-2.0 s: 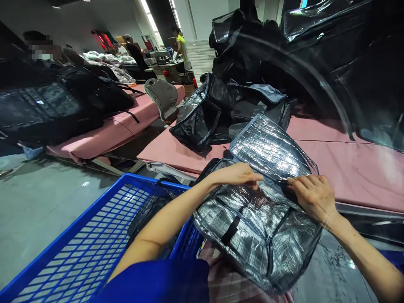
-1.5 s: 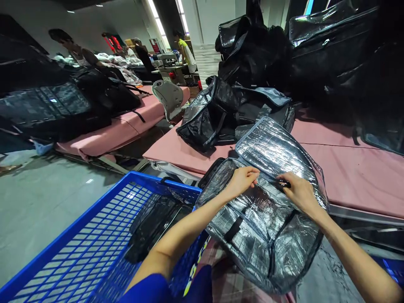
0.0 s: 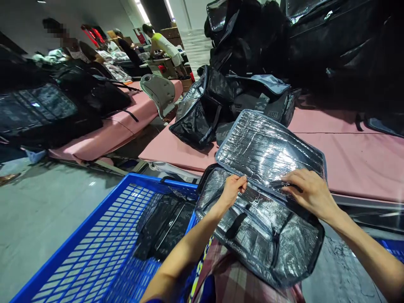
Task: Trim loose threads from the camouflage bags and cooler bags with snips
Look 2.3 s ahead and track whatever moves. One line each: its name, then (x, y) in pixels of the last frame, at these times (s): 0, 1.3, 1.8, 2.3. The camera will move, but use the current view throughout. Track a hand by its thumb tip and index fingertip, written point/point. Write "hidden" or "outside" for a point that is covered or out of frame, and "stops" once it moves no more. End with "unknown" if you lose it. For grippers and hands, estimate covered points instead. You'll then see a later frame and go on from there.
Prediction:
black thread snips: (281, 183) (263, 170) (347, 211) (321, 143)
left hand: (247, 177)/(244, 186) (233, 173)/(237, 176) (230, 157)/(223, 158) (220, 171)/(214, 174)
right hand: (283, 186)/(282, 182) (264, 171)/(264, 168) (326, 204)/(334, 214) (313, 144)/(310, 140)

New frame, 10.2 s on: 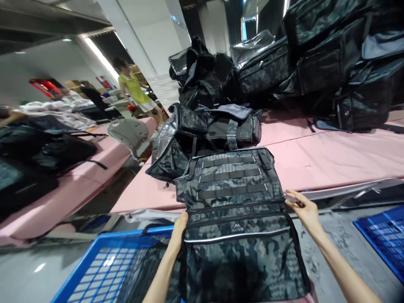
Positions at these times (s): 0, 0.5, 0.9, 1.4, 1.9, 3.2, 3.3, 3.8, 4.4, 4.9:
camouflage bag panel with foil-lined cooler pocket: (237, 226) (236, 210) (240, 206) (240, 204) (240, 205) stops
black thread snips: (295, 201) (297, 159) (297, 159) (289, 163) (285, 163) (284, 165) (284, 165) (284, 166) (283, 167) (278, 167)
left hand: (188, 210)/(193, 210) (182, 206)/(180, 203) (270, 164)/(272, 156) (272, 160)/(271, 160) (271, 160)/(271, 161) (269, 159)/(271, 162) (269, 159)/(270, 163) (269, 160)/(270, 163) (269, 160)/(268, 162) (271, 163)/(271, 163)
right hand: (288, 198)/(286, 193) (281, 159)/(283, 165) (282, 159)/(281, 162) (287, 164)/(289, 161) (286, 165)/(286, 164) (285, 165)/(285, 166) (284, 166)/(285, 166) (283, 167)/(285, 168) (283, 165)/(283, 170) (277, 165)/(277, 168)

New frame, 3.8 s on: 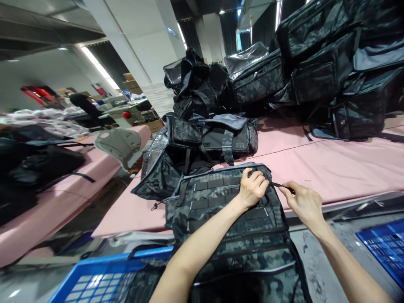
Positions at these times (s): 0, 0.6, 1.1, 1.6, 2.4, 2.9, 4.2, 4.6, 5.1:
black thread snips: (282, 186) (281, 188) (276, 190) (288, 181) (277, 185) (290, 178) (279, 188) (280, 188) (285, 191)
left hand: (266, 181)/(267, 183) (266, 180)/(265, 183) (268, 183)/(268, 182) (264, 177)/(267, 178) (262, 178)/(263, 175) (269, 192)/(269, 190) (267, 191)/(268, 189) (266, 192)/(267, 189) (265, 180)/(267, 184)
right hand: (281, 188)/(283, 188) (281, 186)/(281, 191) (275, 187)/(274, 191) (285, 183)/(287, 178) (271, 186)/(270, 183) (279, 180)/(281, 187) (279, 191)/(280, 187) (279, 189)/(278, 185) (282, 194)/(282, 189)

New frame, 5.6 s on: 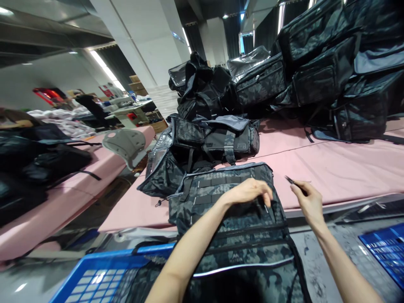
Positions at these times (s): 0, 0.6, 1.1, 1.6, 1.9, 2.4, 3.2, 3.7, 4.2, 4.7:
camouflage bag panel with foil-lined cooler pocket: (235, 236) (239, 242) (233, 235) (221, 231) (219, 227) stops
black thread snips: (295, 184) (301, 188) (241, 188) (186, 194) (182, 195) (180, 198) (182, 196) (198, 183) (186, 194) (187, 193)
left hand: (271, 187)/(269, 200) (270, 189)/(269, 193) (188, 199)/(185, 188) (182, 204)/(185, 195) (182, 204)/(184, 195) (179, 204)/(184, 195) (180, 203)/(178, 194) (184, 203)/(180, 193) (172, 197)/(175, 198) (177, 202)/(176, 197)
right hand: (291, 186)/(290, 183) (293, 191)/(294, 187) (234, 193)/(238, 187) (187, 195)/(191, 190) (184, 196)/(188, 191) (181, 199)/(185, 195) (183, 196)/(187, 192) (193, 185)/(200, 180) (185, 197)/(189, 192) (189, 192)/(193, 189)

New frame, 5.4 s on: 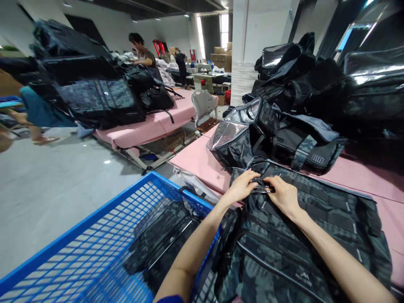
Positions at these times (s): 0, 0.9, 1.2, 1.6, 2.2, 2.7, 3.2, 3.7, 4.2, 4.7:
camouflage bag panel with foil-lined cooler pocket: (302, 239) (302, 242) (303, 243) (303, 244) (302, 243) (303, 243) (304, 243) (301, 242) (300, 257) (303, 263)
black thread snips: (265, 189) (268, 184) (272, 182) (273, 182) (270, 183) (281, 182) (270, 184) (270, 183) (264, 194) (288, 165)
left hand: (253, 183)/(258, 176) (261, 187)/(260, 184) (261, 188)/(263, 185) (262, 188)/(262, 185) (261, 188)/(262, 185) (262, 186)/(264, 183) (259, 184)/(262, 185) (252, 186)/(253, 186) (253, 189)/(252, 189) (248, 200)/(247, 198)
right hand: (270, 187)/(265, 182) (270, 182)/(268, 181) (271, 180)/(270, 180) (273, 186)/(276, 177) (273, 185)/(275, 182) (278, 183)/(279, 180) (274, 187)/(274, 183) (270, 183)/(269, 177) (265, 196)/(257, 187) (282, 165)/(283, 165)

